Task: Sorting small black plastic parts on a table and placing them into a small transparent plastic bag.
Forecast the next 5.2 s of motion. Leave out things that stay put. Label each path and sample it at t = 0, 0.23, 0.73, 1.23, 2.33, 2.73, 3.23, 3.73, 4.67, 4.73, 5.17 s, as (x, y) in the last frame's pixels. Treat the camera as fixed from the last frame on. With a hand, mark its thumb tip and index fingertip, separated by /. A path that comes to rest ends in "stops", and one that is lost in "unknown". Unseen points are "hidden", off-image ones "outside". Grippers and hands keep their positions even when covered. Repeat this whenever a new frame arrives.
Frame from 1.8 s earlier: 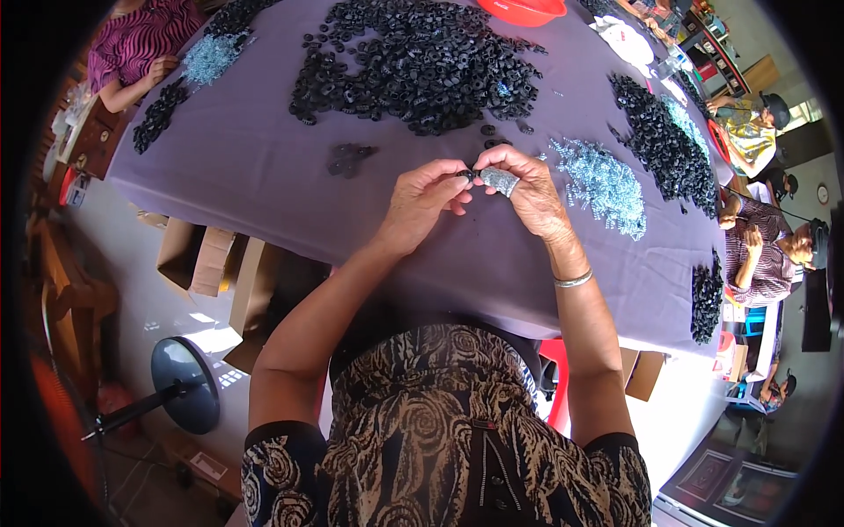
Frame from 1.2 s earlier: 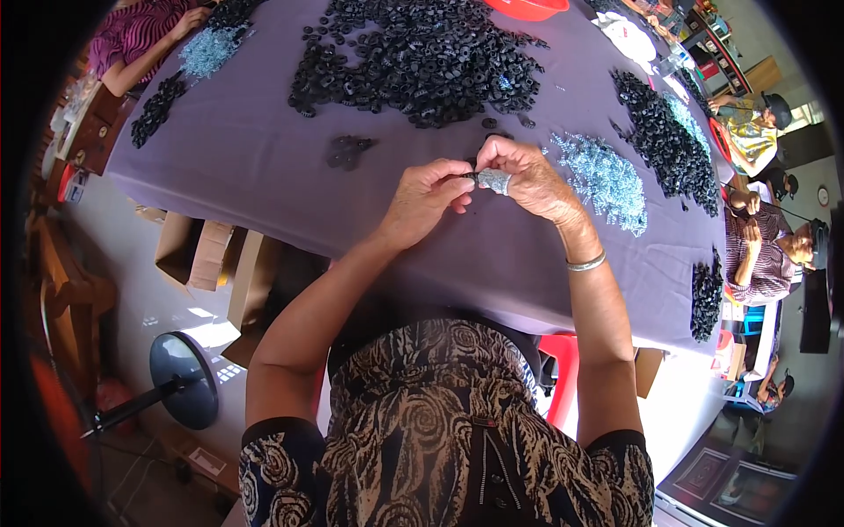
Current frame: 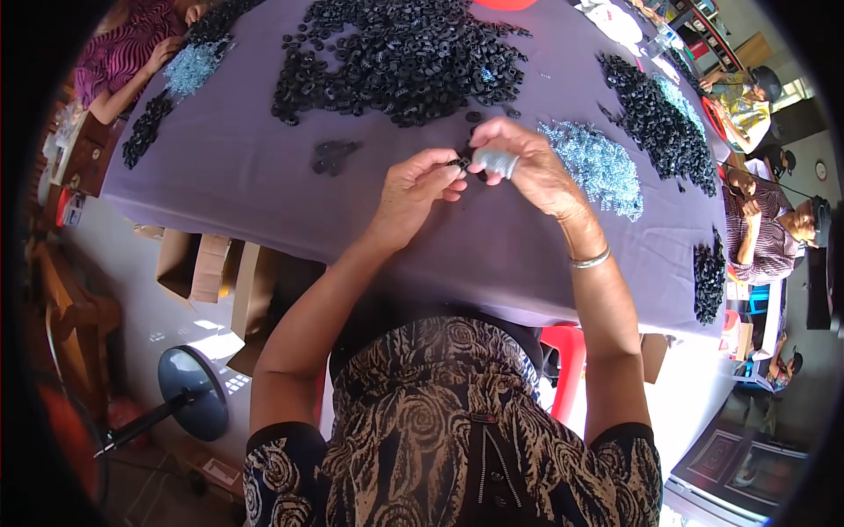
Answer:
small black plastic part: (460, 163) (472, 170) (477, 183) (470, 175) (462, 179) (460, 180) hidden hidden hidden hidden hidden
small black plastic part: hidden hidden hidden hidden hidden hidden (438, 161) (513, 149) stops
left hand: (456, 170)/(463, 161) (469, 178)/(475, 163) (477, 193)/(481, 181) (469, 183)/(476, 172) (464, 178)/(469, 173) (454, 183)/(457, 179) (439, 168)/(436, 152) (509, 159)/(521, 133) (516, 149)/(512, 154) stops
right hand: (479, 154)/(475, 151) (489, 155)/(471, 188) (497, 171)/(463, 173) (479, 168)/(468, 181) (463, 200)/(453, 159) (470, 198)/(461, 160) (538, 150)/(526, 131) (525, 159)/(527, 137) (526, 157)/(529, 142) (527, 157)/(530, 141) (531, 155)/(530, 148)

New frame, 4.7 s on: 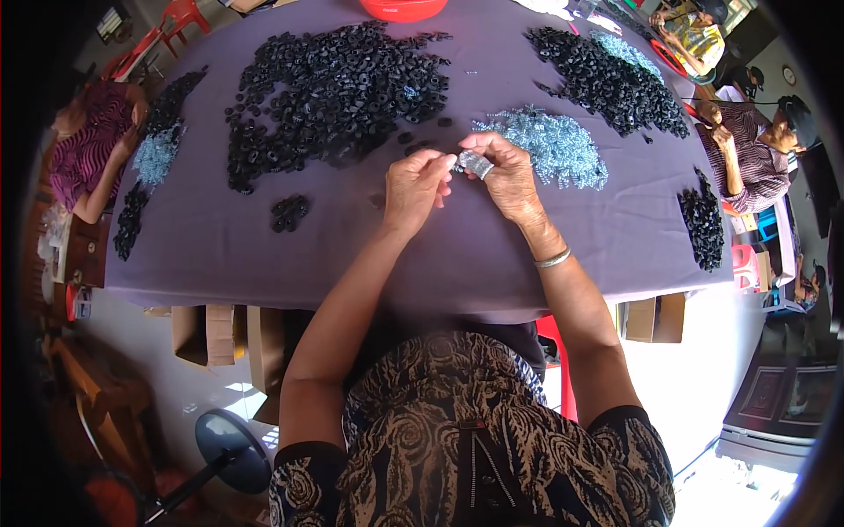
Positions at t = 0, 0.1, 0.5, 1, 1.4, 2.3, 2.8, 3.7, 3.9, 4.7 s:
small black plastic part: hidden hidden hidden hidden hidden (381, 198) (381, 198) (381, 198) (383, 197) (430, 198)
left hand: (451, 156)/(452, 162) (452, 155)/(453, 165) (447, 151)/(449, 161) (447, 149)/(442, 157) (448, 159)/(441, 157) (577, 404)/(594, 393) (566, 392)/(607, 356) (374, 207)/(379, 184) (376, 207)/(381, 189) (428, 207)/(428, 188)
right hand: (465, 160)/(462, 145) (466, 160)/(463, 144) (469, 157)/(467, 151) (454, 168)/(456, 171) (471, 169)/(470, 157) unknown

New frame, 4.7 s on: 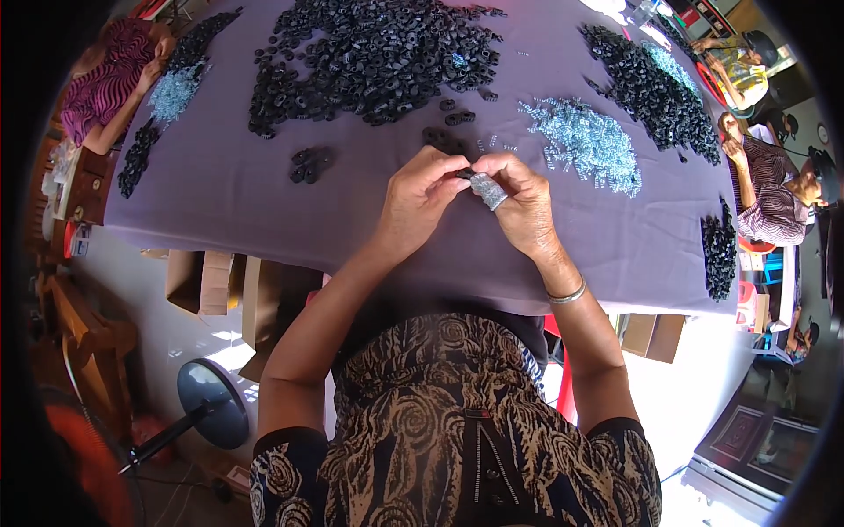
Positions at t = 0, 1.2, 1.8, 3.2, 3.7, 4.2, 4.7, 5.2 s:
small black plastic part: (466, 173) (468, 187) (469, 189) hidden hidden hidden hidden hidden
left hand: (463, 181)/(467, 161) (465, 196)/(467, 184) (466, 199)/(468, 185) (403, 143)/(404, 131) (401, 144)/(404, 132) unknown
right hand: (475, 183)/(475, 170) (524, 177)/(523, 169) (483, 188)/(484, 184) (494, 150)/(485, 139) (506, 103)/(492, 91) (467, 120)/(457, 112) (510, 83)/(505, 73) (478, 91)/(477, 84)

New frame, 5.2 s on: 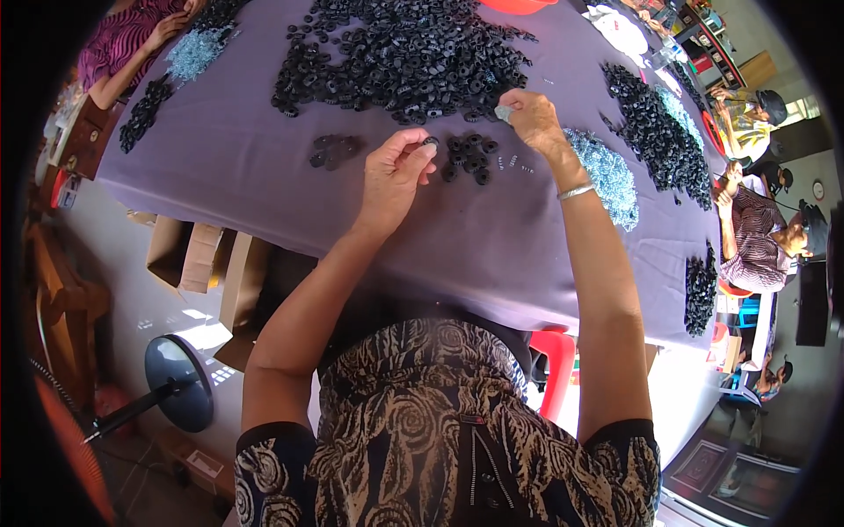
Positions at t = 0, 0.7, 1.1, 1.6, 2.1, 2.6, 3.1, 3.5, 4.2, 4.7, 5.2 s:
small black plastic part: (431, 141) (435, 145) (437, 147) (470, 172) (477, 182) (475, 190) (472, 187) (485, 181) (500, 212) hidden hidden
right hand: (502, 109)/(502, 102) (505, 131)/(501, 126) (489, 145)/(487, 136) (496, 166)/(493, 158) (487, 183)/(486, 174) (485, 192)/(488, 188) (483, 189)/(487, 181) (514, 170)/(487, 189) (513, 213)/(468, 215) (566, 155)/(557, 171) (516, 171)/(510, 150)

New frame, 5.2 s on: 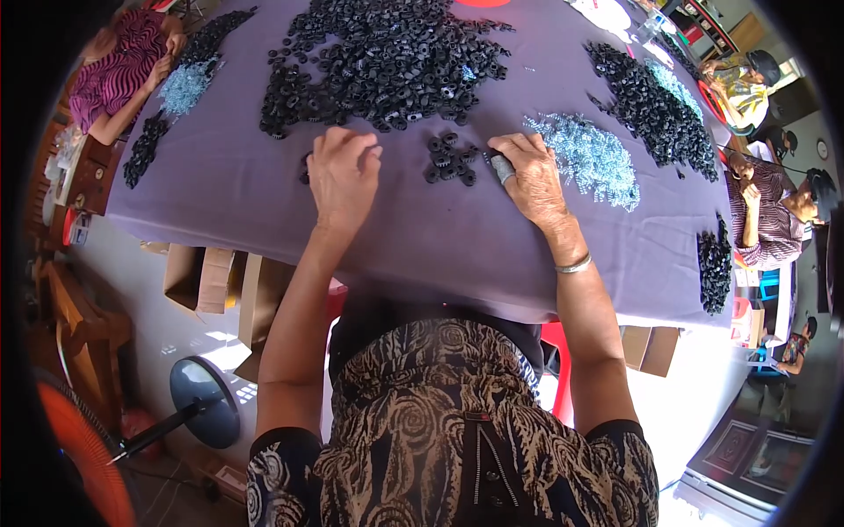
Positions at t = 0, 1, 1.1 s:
left hand: (373, 150)/(372, 140) (450, 186)/(462, 162) (451, 188)/(463, 164)
right hand: (506, 163)/(496, 143) (476, 183)/(474, 161) (476, 183)/(474, 161)

